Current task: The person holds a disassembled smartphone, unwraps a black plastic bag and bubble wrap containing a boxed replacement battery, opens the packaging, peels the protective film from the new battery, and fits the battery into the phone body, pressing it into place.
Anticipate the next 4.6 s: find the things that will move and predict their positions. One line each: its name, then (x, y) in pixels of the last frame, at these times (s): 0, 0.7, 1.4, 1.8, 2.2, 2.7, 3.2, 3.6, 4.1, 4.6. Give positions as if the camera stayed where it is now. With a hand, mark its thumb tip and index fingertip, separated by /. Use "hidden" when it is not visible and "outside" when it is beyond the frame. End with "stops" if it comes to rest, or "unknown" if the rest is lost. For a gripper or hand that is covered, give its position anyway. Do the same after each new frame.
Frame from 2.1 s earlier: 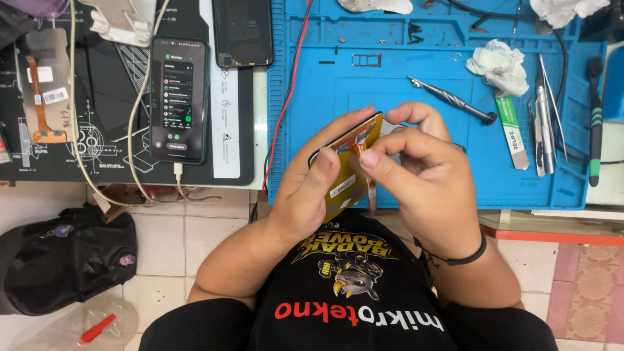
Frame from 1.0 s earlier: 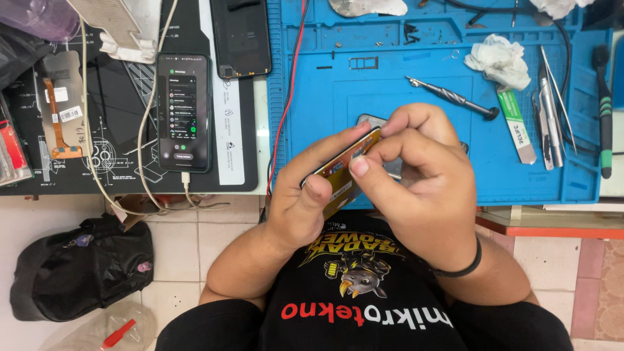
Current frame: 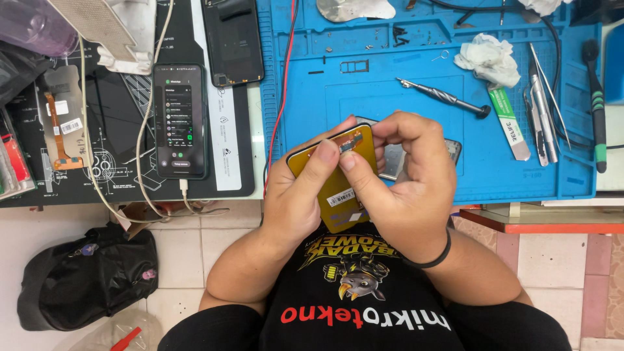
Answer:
replacement phone screen with yellow backing: (339, 177) (347, 197) (351, 203) (365, 190) (409, 182) (437, 204) (530, 193) (497, 176) (437, 173) (418, 177)
disassembled smartphone body: (403, 156) (403, 156) (403, 156) (403, 156) (403, 156) (403, 156) (403, 156) (406, 155) (365, 147) (363, 158)
left hand: (327, 148)/(352, 123) (329, 145)/(368, 150) (316, 135)/(375, 151) (347, 169)/(377, 158) (367, 204)/(381, 173) (379, 188)/(394, 156) (351, 184)/(378, 102) (367, 189)/(385, 89) (353, 185)/(279, 47) (350, 190)/(291, 56)
right hand: (344, 155)/(379, 133) (380, 144)/(387, 135) (358, 155)/(388, 145) (394, 148)/(410, 140) (458, 148)/(455, 143) (554, 203)/(452, 209) (517, 253)/(487, 189) (484, 228)/(470, 172) (442, 238)/(451, 149) (433, 239)/(440, 143)

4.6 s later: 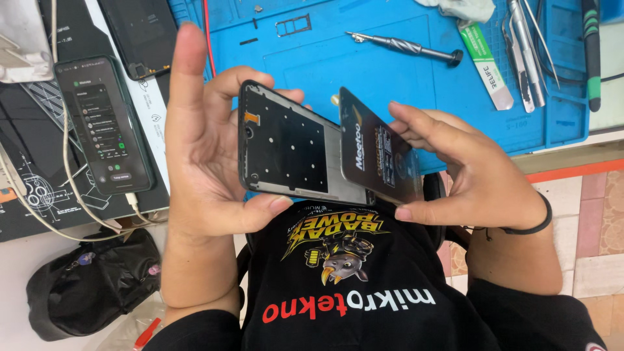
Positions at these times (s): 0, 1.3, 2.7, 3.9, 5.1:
replacement phone screen with yellow backing: (380, 151) (336, 165) (329, 185) (308, 121) hidden
disassembled smartphone body: (302, 148) (329, 165) (327, 188) (307, 127) (306, 99)
left hand: (287, 193)/(189, 33) (317, 213)/(215, 53) (306, 238)/(283, 191) (231, 115)/(206, 69) (294, 131)/(303, 92)
right hand: (404, 217)/(400, 108) (367, 232)/(353, 156) (358, 255)/(348, 178) (365, 169)/(366, 138) (348, 177)/(348, 145)

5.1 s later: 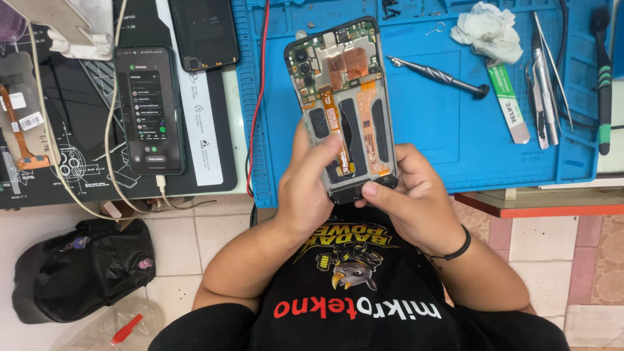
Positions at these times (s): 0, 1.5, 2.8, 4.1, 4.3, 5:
disassembled smartphone body: (341, 110) (339, 132) (365, 166) (350, 146) (352, 143) (388, 182)
left hand: (332, 137)/(341, 104) (335, 190)/(352, 130) (346, 243)/(379, 159) (339, 220)/(361, 144) (327, 200)/(354, 147) (344, 220)/(374, 158)
right hand: (370, 187)/(373, 158) (350, 162)/(362, 144) (354, 225)/(360, 201) (346, 191)/(349, 163) (347, 185)/(350, 153) (386, 188)/(385, 168)

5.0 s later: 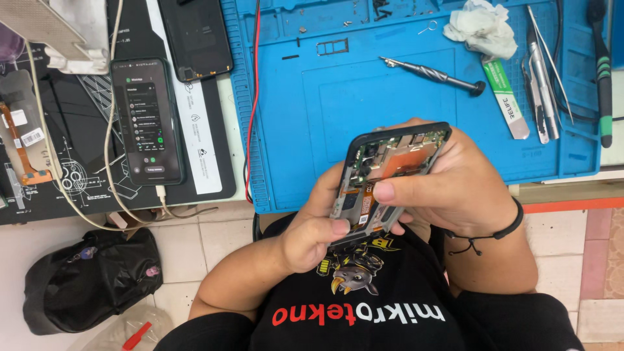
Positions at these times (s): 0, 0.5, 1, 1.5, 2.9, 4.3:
disassembled smartphone body: (385, 183) (391, 189) (391, 191) (391, 191) (351, 163) (359, 162)
left hand: (343, 223)/(371, 160) (346, 228)/(357, 153) (345, 231)/(361, 156) (348, 223)/(369, 152) (322, 191)/(353, 128) (322, 192)/(354, 132)
right hand: (383, 190)/(382, 170) (387, 196)/(382, 168) (384, 195)/(384, 177) (382, 188)/(389, 174) (374, 183)/(369, 139) (352, 155)/(348, 147)

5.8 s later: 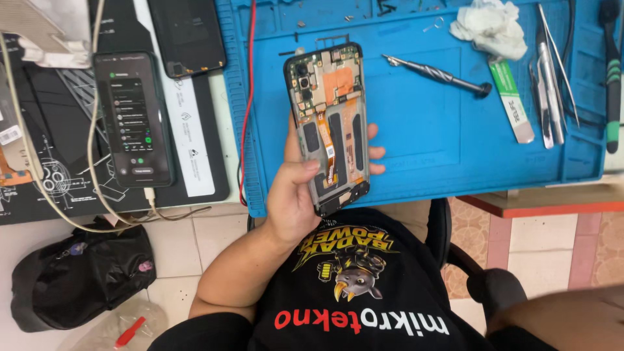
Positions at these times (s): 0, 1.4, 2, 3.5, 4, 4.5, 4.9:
disassembled smartphone body: (330, 129) (364, 135) (366, 139) (396, 159) (408, 196) (412, 198) (410, 182)
silver phone battery: hidden (373, 167) (368, 169) (387, 186) (386, 210) (391, 213) (394, 207)
left hand: (315, 163)/(326, 94) (341, 186)/(337, 117) (341, 188)/(339, 115) (372, 185)/(377, 169) (379, 216)/(378, 192) (383, 221)/(383, 193) (383, 207)/(391, 181)
right hand: (609, 186)/outside (386, 178)/(390, 141) (377, 179)/(400, 137) (401, 180)/(408, 164) (421, 205)/(429, 181) (428, 202)/(437, 187) (427, 180)/(428, 157)

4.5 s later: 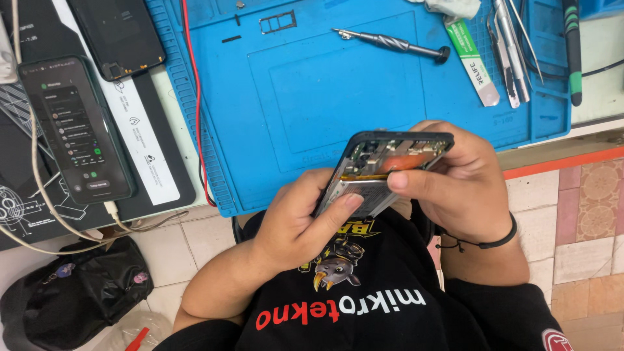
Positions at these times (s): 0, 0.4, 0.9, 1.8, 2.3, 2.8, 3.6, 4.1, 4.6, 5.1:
replacement phone screen with yellow backing: hidden hidden hidden hidden (418, 196) (422, 211) (422, 213) (423, 210) hidden hidden
disassembled smartphone body: (378, 175) (374, 160) (382, 167) (391, 175) (416, 202) (422, 222) (423, 225) (423, 220) (369, 166) (351, 147)
silver phone battery: (359, 194) (361, 188) (355, 188) (363, 198) hidden hidden hidden hidden (361, 194) (349, 174)
left hand: (353, 204)/(350, 174) (351, 189)/(357, 162) (361, 194)/(362, 169) (366, 205)/(366, 177) (363, 223)/(368, 192) (362, 226)/(372, 199) (363, 226)/(371, 199) (369, 227)/(373, 199) (345, 195)/(353, 164) (320, 201)/(344, 139)
right hand: (394, 178)/(400, 162) (391, 156)/(389, 132) (366, 180)/(380, 145) (368, 189)/(385, 161) (367, 222)/(394, 191) (368, 238)/(398, 204) (370, 246)/(400, 198) (371, 236)/(401, 206) (380, 191)/(379, 132) (363, 159)/(392, 91)

